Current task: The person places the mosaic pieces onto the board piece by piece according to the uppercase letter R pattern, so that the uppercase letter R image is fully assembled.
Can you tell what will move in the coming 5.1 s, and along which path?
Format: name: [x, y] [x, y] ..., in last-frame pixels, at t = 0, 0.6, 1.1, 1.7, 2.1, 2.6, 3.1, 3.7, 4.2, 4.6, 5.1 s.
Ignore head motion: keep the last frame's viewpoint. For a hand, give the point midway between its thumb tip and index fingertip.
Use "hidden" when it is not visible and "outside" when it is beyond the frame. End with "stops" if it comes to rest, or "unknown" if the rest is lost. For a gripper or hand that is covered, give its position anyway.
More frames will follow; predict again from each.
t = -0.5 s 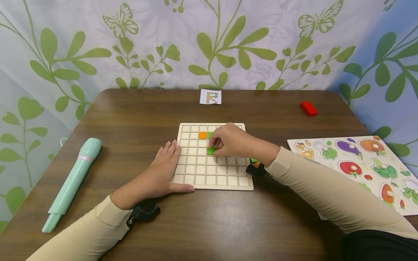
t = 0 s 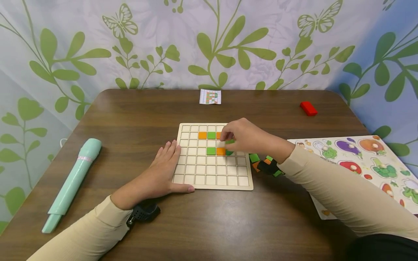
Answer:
green square mosaic tile: hidden [252, 149] [252, 149] [252, 149] [252, 149] [252, 149] [252, 150] [251, 145] [240, 143] [227, 142] [212, 142]
right hand: [227, 145] [250, 142] [257, 148] [255, 151] [256, 151] [255, 151] [256, 151] [254, 147] [242, 145] [229, 145] [215, 144]

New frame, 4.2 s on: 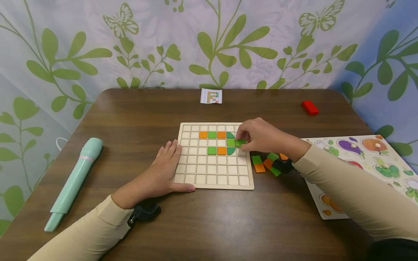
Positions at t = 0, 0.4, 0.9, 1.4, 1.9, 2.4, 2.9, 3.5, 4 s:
green square mosaic tile: [241, 143] [228, 142] [213, 142] [204, 142] stops
right hand: [243, 145] [230, 144] [215, 143] [207, 144] [206, 146] [210, 142] [238, 138] [261, 144] [279, 148]

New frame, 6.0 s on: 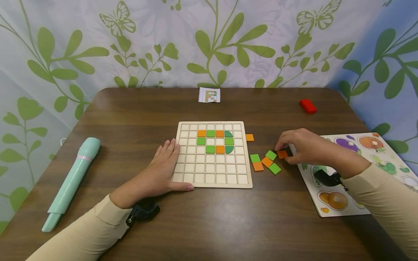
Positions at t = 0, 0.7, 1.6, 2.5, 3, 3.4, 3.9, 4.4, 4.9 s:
orange square mosaic tile: [282, 154] [281, 153] [259, 143] [229, 143] [210, 146] [204, 149] [200, 149] stops
right hand: [284, 157] [282, 156] [261, 146] [230, 146] [214, 148] [206, 150] stops

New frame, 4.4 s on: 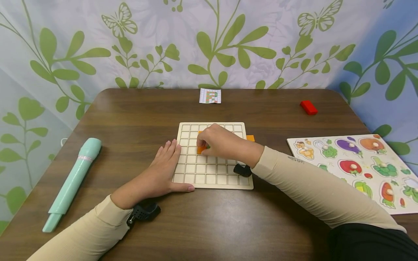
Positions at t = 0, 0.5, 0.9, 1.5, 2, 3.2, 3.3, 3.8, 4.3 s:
right hand: [204, 152] [207, 151] [221, 149] [240, 146] [251, 147] [270, 152] stops

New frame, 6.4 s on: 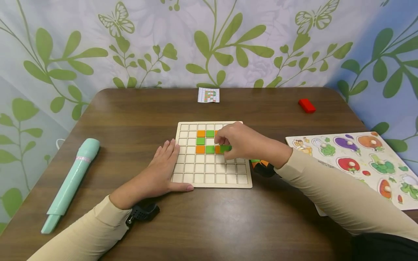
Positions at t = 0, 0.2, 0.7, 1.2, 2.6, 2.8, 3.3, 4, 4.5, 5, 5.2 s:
green square mosaic tile: [225, 148] [218, 150] [207, 155] [199, 157] stops
right hand: [225, 150] [220, 152] [209, 156] [202, 158] [230, 143] [236, 142] [247, 144] [262, 147] [265, 154] [265, 159] [265, 161]

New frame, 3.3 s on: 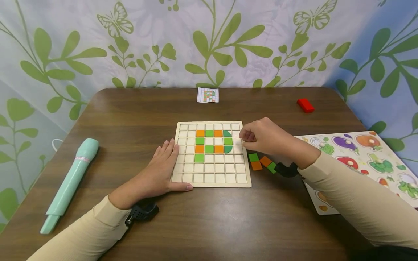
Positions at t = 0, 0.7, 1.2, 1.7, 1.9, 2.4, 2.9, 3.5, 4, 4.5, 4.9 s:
orange square mosaic tile: [265, 161] [265, 161] [265, 161] [265, 161] [265, 161] [266, 161] [265, 161] [265, 157] [259, 154] [248, 151] [235, 152]
right hand: [246, 143] [261, 147] [264, 154] [264, 159] [264, 160] [265, 163] [266, 162] [266, 159] [260, 156] [248, 154] [236, 155]

